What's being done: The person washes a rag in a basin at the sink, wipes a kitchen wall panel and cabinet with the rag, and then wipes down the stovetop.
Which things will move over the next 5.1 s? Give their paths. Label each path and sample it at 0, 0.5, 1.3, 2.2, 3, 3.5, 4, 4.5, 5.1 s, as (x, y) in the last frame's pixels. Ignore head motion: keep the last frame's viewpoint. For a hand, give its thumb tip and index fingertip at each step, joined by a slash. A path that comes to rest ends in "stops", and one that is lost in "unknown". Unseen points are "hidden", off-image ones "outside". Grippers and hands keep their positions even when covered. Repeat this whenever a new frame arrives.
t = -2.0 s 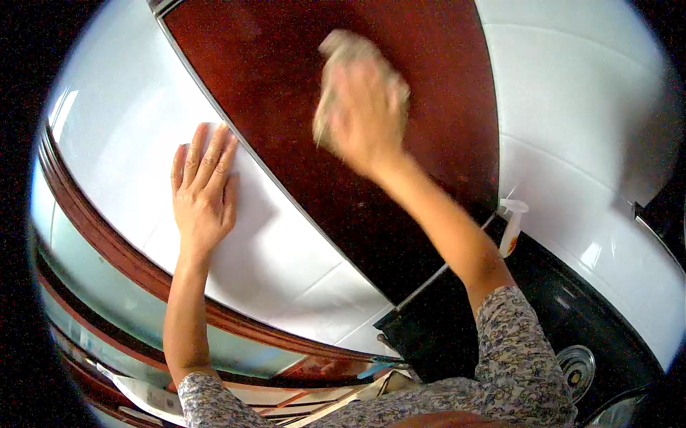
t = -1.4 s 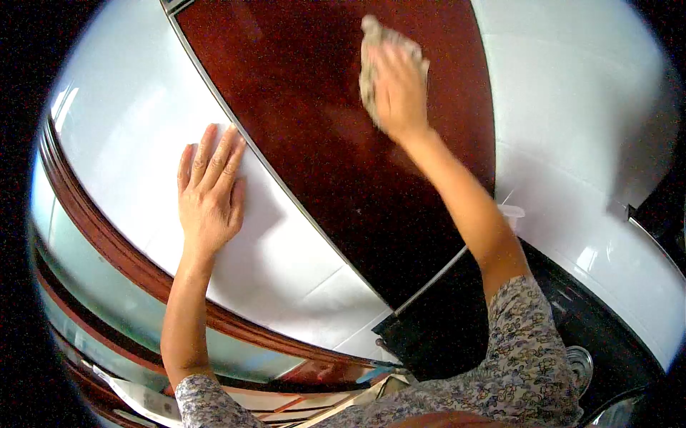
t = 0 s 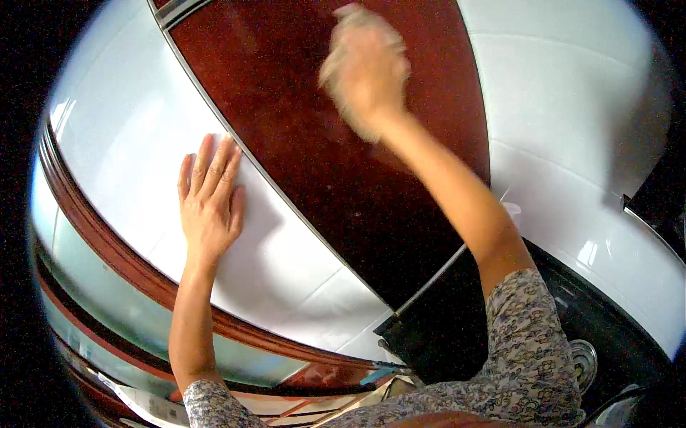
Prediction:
beige cleaning rag: (362, 70) (418, 50) (418, 36) (397, 39) (331, 122) (327, 99) (342, 71) (343, 63) (270, 72)
right hand: (348, 66)/(353, 43) (405, 27)/(423, 21) (399, 15)/outside (366, 17)/outside (312, 123)/(308, 86) (300, 111)/(299, 72) (319, 57)/(328, 24) (311, 69)/(319, 40) (232, 71)/(239, 25)

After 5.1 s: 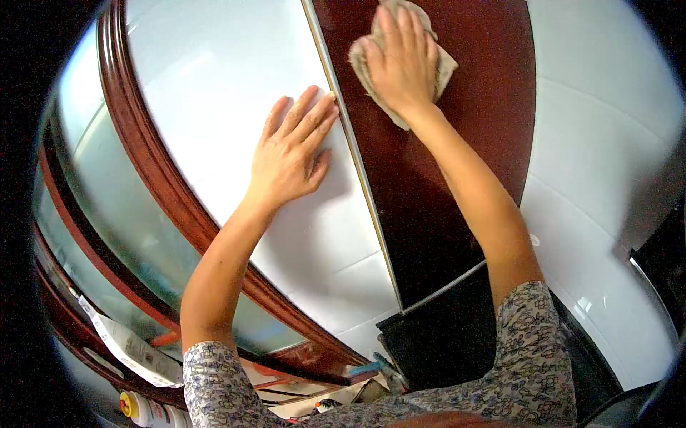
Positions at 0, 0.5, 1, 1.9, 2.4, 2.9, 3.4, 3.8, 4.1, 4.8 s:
beige cleaning rag: (401, 62) (384, 140) (391, 175) (476, 236) (504, 204) (508, 192) (526, 164) (469, 194) (500, 188) (476, 258)
left hand: (321, 150)/(337, 109) (301, 144)/(302, 136) (299, 138)/(305, 134) (354, 152)/(357, 146) (370, 156)/(371, 137) (369, 157)/(372, 138) (365, 157)/(364, 135) (365, 159)/(368, 136) (367, 159)/(374, 137) (352, 155)/(353, 133)
right hand: (366, 45)/(386, 8) (359, 163)/(343, 130) (356, 187)/(363, 154) (488, 219)/(494, 213) (512, 182)/(516, 178) (516, 169)/(525, 167) (531, 146)/(542, 138) (455, 189)/(469, 168) (500, 173)/(516, 164) (490, 239)/(498, 238)

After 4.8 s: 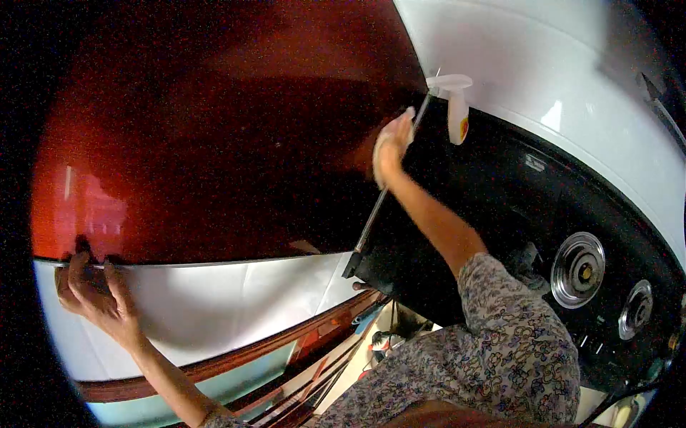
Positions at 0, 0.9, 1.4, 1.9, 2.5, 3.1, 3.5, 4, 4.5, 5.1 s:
beige cleaning rag: (390, 146) (327, 142) (342, 135) (359, 120) (364, 133) (350, 120) (343, 155) (346, 146) (349, 145) (339, 85)
right hand: (393, 112)/(405, 102) (308, 150)/(325, 112) (330, 116)/(341, 93) (341, 111)/(362, 84) (350, 122)/(368, 98) (318, 125)/(338, 82) (322, 159)/(337, 115) (318, 145)/(342, 107) (326, 140)/(348, 103) (322, 43)/(351, 10)

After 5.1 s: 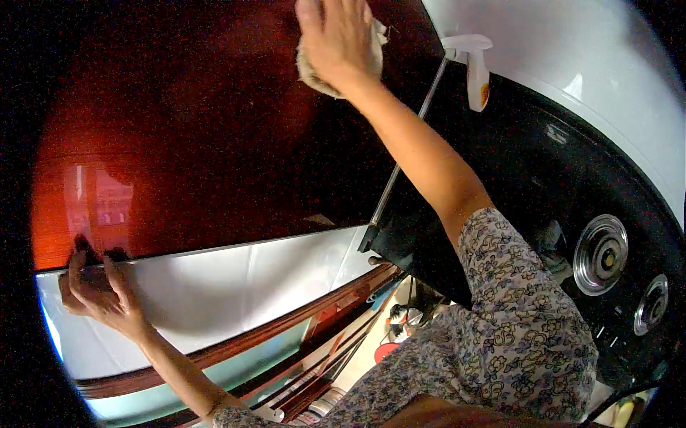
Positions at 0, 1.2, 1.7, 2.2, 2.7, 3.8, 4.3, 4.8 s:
beige cleaning rag: (341, 45) (334, 9) (425, 87) (403, 31) (381, 72) (359, 57) (377, 17) outside
right hand: (316, 1)/outside outside (427, 65)/(433, 56) (380, 1)/outside (367, 47)/(385, 21) (338, 34)/(361, 2) outside outside

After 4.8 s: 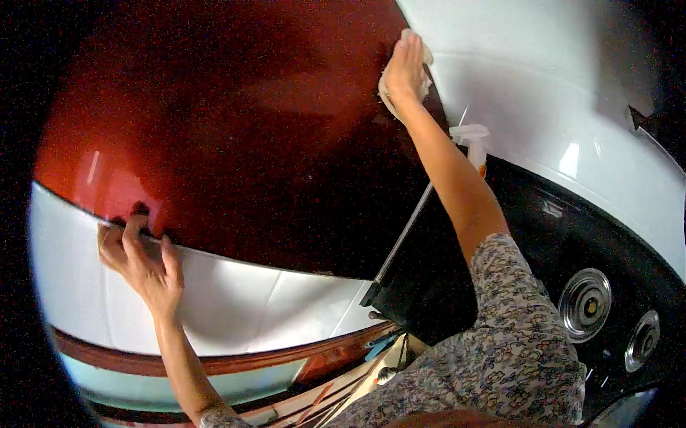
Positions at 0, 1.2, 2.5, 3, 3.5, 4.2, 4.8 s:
beige cleaning rag: (404, 77) (353, 108) (301, 26) (233, 92) outside (230, 55) (185, 92)
left hand: (163, 236)/(139, 214) (159, 235)/(140, 212) (167, 288)/(144, 251) (187, 330)/(158, 312) (187, 333)/(159, 314) unknown
right hand: (401, 41)/(407, 32) (329, 115)/(323, 85) (255, 27)/outside (197, 72)/(191, 42) outside (192, 65)/(188, 23) (153, 107)/(139, 62)

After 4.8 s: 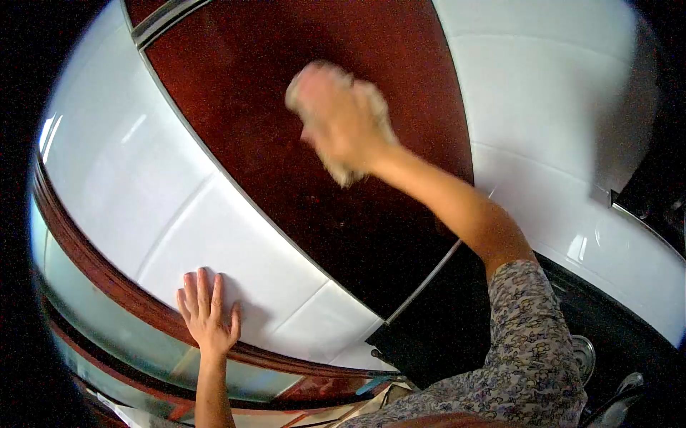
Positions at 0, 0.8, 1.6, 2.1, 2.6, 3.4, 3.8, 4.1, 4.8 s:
beige cleaning rag: (341, 120) (370, 136) (353, 154) (302, 145) (333, 175) (394, 276) (352, 159) (424, 262) (398, 283)
right hand: (312, 116)/(312, 77) (334, 123)/(343, 80) (314, 137)/(327, 93) (250, 138)/(256, 84) (288, 167)/(299, 117) (401, 249)/(416, 237) (334, 104)/(352, 76) (428, 233)/(438, 225) (390, 269)/(407, 251)

